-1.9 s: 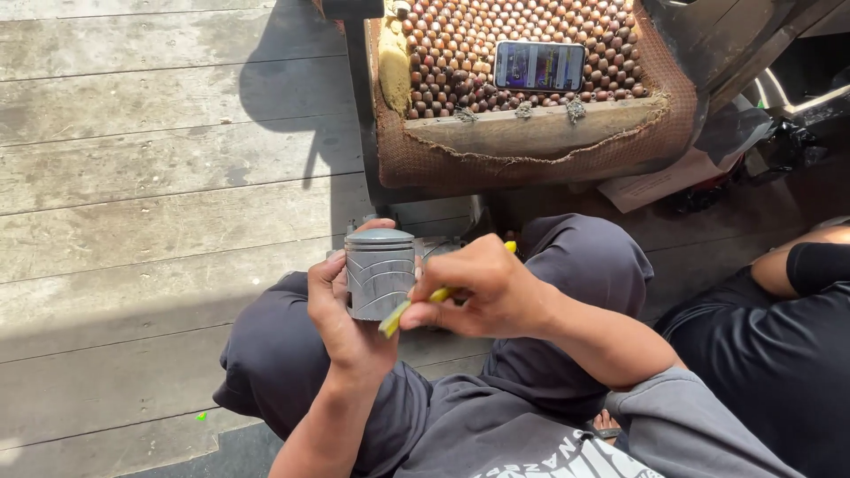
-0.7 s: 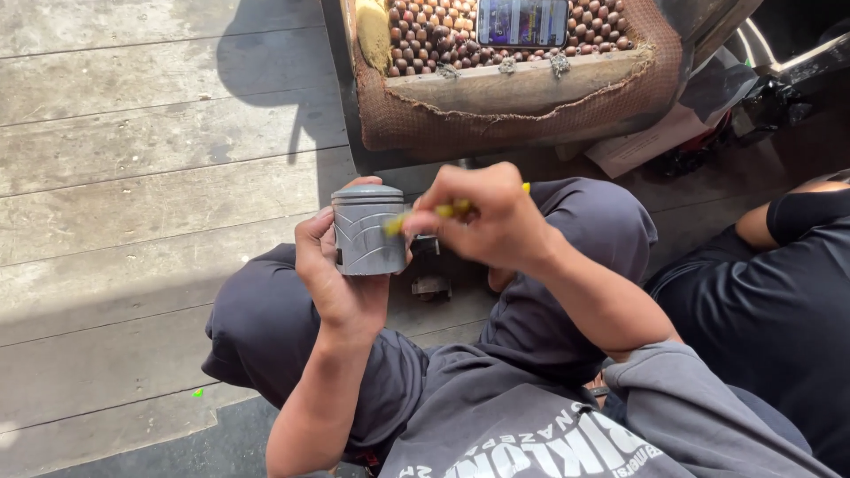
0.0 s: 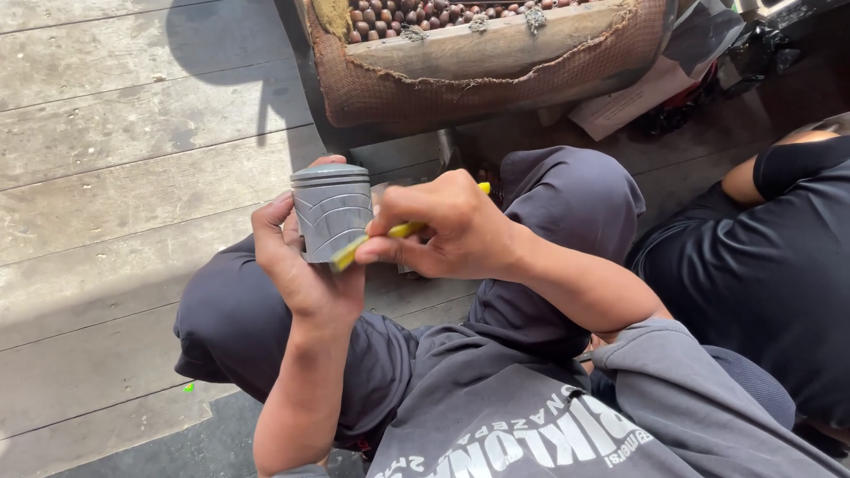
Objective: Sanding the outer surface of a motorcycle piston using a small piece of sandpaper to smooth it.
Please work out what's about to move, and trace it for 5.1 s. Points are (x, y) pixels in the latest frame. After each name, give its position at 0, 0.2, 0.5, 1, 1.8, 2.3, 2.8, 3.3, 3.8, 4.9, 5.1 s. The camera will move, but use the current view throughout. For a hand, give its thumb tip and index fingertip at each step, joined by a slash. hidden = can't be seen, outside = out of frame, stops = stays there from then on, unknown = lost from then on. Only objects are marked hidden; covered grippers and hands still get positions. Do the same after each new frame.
grey metal piston: (333, 212) (336, 209) (341, 200) (326, 213) (326, 219) (323, 219) (325, 220) (318, 223) (320, 219) (317, 213) (318, 210)
yellow toothbrush: (405, 230) (420, 182) (416, 198) (417, 185) (410, 198) (423, 172) (405, 222) (393, 236) (400, 201) (399, 223) (417, 174)
left hand: (278, 199)/(325, 157) (280, 192)/(331, 155) (288, 184)/(330, 147) (292, 200)/(310, 153) (289, 211)/(307, 161) (288, 212)/(308, 162) (289, 213)/(308, 162) (281, 217)/(304, 166) (284, 214)/(306, 163) (290, 222)/(299, 159) (293, 223)/(298, 156)
right hand: (360, 251)/(372, 239) (366, 207)/(382, 203) (371, 213)/(389, 203) (370, 197)/(392, 188) (365, 214)/(389, 208) (379, 188)/(398, 178) (363, 250)/(394, 239) (354, 260)/(376, 251) (356, 231)/(376, 213) (365, 256)/(386, 232) (381, 204)/(396, 180)

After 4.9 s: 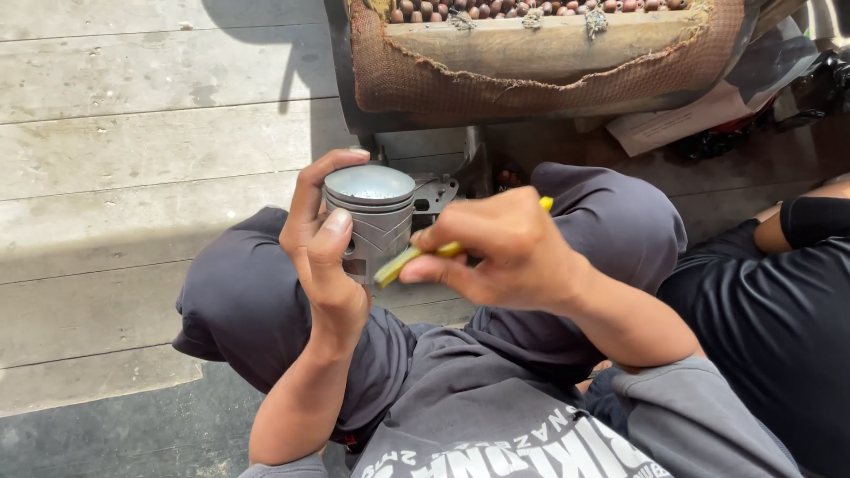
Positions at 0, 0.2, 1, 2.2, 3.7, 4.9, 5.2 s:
grey metal piston: (371, 222) (372, 220) (381, 224) (379, 233) (421, 219) (426, 230) (429, 236)
yellow toothbrush: (453, 247) (481, 198) (498, 191) (505, 204) (512, 205) (486, 238) (498, 225)
left hand: (342, 229)/(360, 158) (345, 231)/(360, 155) (361, 231)/(367, 160) (404, 259)/(355, 185) (440, 234)/(408, 176) (434, 233)/(420, 190) (444, 246)/(423, 197)
right hand: (409, 273)/(438, 254) (434, 220)/(458, 200) (452, 212)/(468, 191) (467, 211)/(476, 198) (469, 216)/(493, 206) (459, 237)/(483, 224) (469, 236)/(482, 216)

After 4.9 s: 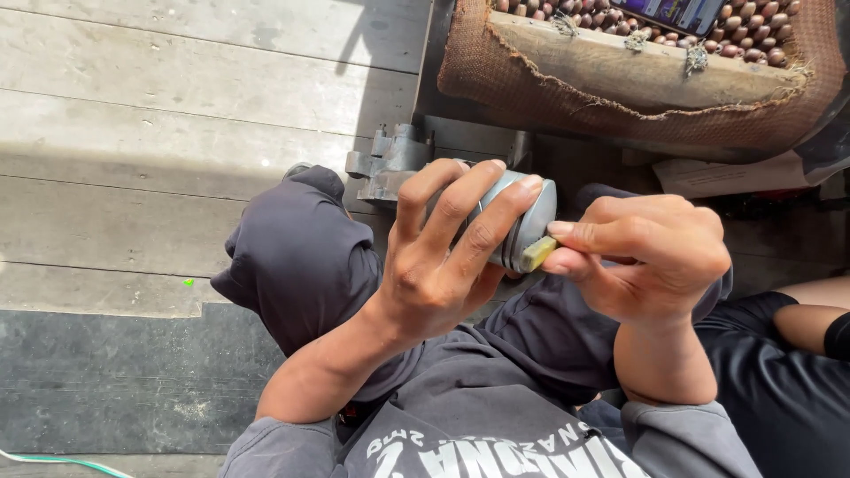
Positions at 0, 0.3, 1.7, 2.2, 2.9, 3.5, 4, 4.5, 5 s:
grey metal piston: (515, 223) (518, 230) (509, 208) (492, 203) (482, 213) (494, 246) (494, 250) (464, 216) (452, 203)
yellow toothbrush: (574, 246) (590, 235) (606, 186) (597, 219) (575, 221) (585, 202) (562, 198) (541, 186) (534, 181)
left hand: (513, 228)/(532, 181) (522, 244)/(534, 189) (568, 263)/(505, 146) (549, 254)/(483, 141) (521, 248)/(481, 154) (526, 280)/(511, 225) (521, 286)/(519, 255) (486, 254)/(496, 184) (470, 241)/(482, 166)
right hand: (545, 238)/(572, 230) (555, 240)/(573, 223) (562, 177)/(576, 169) (561, 225)/(571, 209) (564, 225)/(577, 204) (571, 212)/(579, 192) (545, 211)/(554, 191) (525, 203)/(537, 186) (514, 197)/(525, 183)

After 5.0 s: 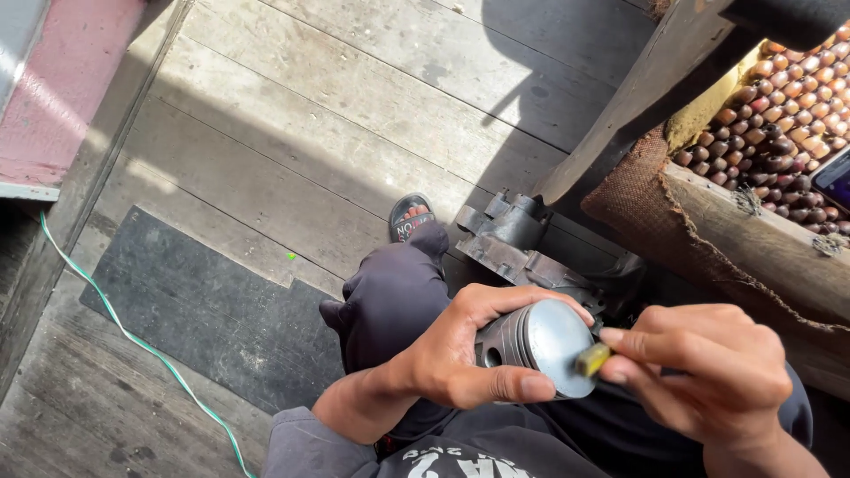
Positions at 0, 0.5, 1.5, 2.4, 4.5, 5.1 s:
grey metal piston: (537, 348) (540, 351) (573, 362) (563, 366) (539, 325) (569, 372)
yellow toothbrush: (622, 355) (649, 360) (631, 424) (616, 424) outside (638, 446)
left hand: (539, 393)/(577, 327) (542, 370)/(588, 323) (576, 319)/(599, 345) (562, 350)/(602, 326) (521, 291)/(575, 283) (576, 358)/(603, 334)
right hand: (596, 359)/(612, 352) (610, 354)/(629, 345) (602, 409)/(606, 403) (586, 411)/(596, 413) outside (592, 419)/(603, 417)

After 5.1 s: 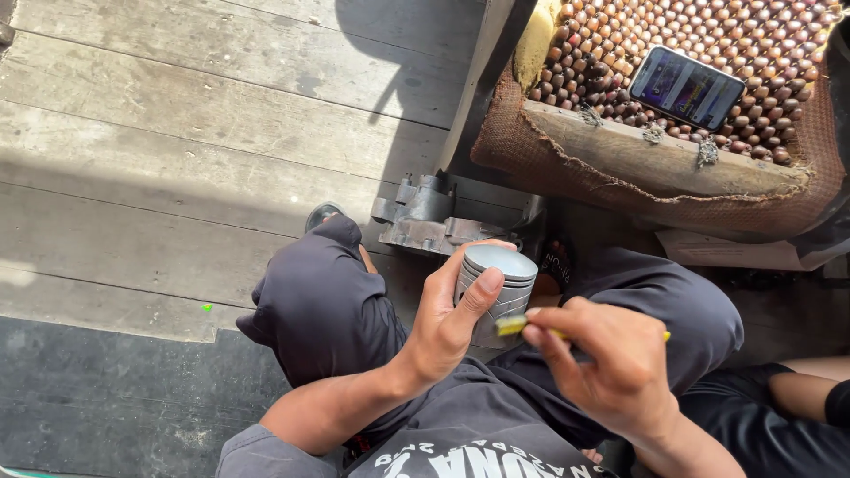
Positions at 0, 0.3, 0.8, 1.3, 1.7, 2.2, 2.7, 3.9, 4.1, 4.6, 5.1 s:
grey metal piston: (497, 295) (498, 294) (493, 290) (482, 285) (485, 290) (480, 289) (483, 287) (483, 297) (485, 295) (490, 288) (483, 285)
yellow toothbrush: (568, 331) (568, 337) (567, 327) (561, 313) (552, 331) (552, 324) (557, 299) (563, 296) (552, 336) (538, 331) (532, 328)
left hand: (496, 278)/(514, 253) (501, 281)/(514, 250) (490, 269)/(510, 252) (474, 264)/(498, 246) (471, 266)/(503, 252) (462, 260)/(503, 250) (463, 257)/(507, 239) (455, 254)/(515, 250) (458, 256)/(521, 251) (460, 246)/(525, 246) (458, 241)/(523, 244)
right hand: (529, 327)/(534, 320) (531, 338)/(537, 332) (526, 329)/(529, 323) (514, 322)/(521, 316) (501, 349)/(508, 340) (507, 338)/(511, 323) (531, 315)/(550, 308) (535, 303)/(557, 304) (510, 360)/(532, 357) (514, 345)/(532, 349) (508, 339)/(529, 345)

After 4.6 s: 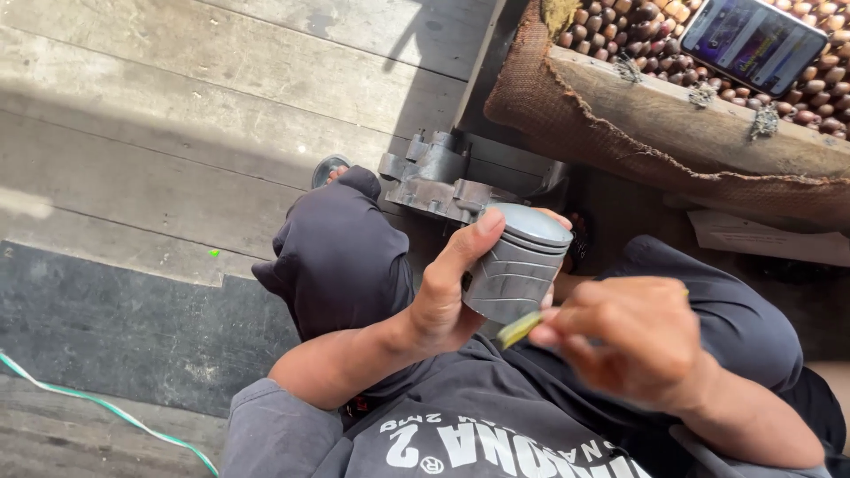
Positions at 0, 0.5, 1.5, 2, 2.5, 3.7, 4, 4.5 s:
grey metal piston: (517, 263) (510, 259) (496, 263) (489, 265) (483, 264) (495, 263) (518, 253) (481, 242)
yellow toothbrush: (564, 313) (558, 309) (552, 316) (557, 310) (561, 294) (598, 277) (628, 262) (659, 213)
left hand: (489, 216)/(560, 222) (488, 210)/(559, 219) (470, 216)/(541, 223) (459, 215)/(534, 224) (448, 214)/(526, 221) (498, 230)/(522, 246) (516, 207)/(538, 222) (440, 172)/(525, 204)
right hand: (536, 325)/(556, 331) (531, 319)/(553, 326) (518, 328)/(534, 333) (516, 328)/(539, 330) (516, 313)/(543, 314) (548, 283)/(566, 274) (578, 253)/(609, 249) (623, 202)/(655, 190)

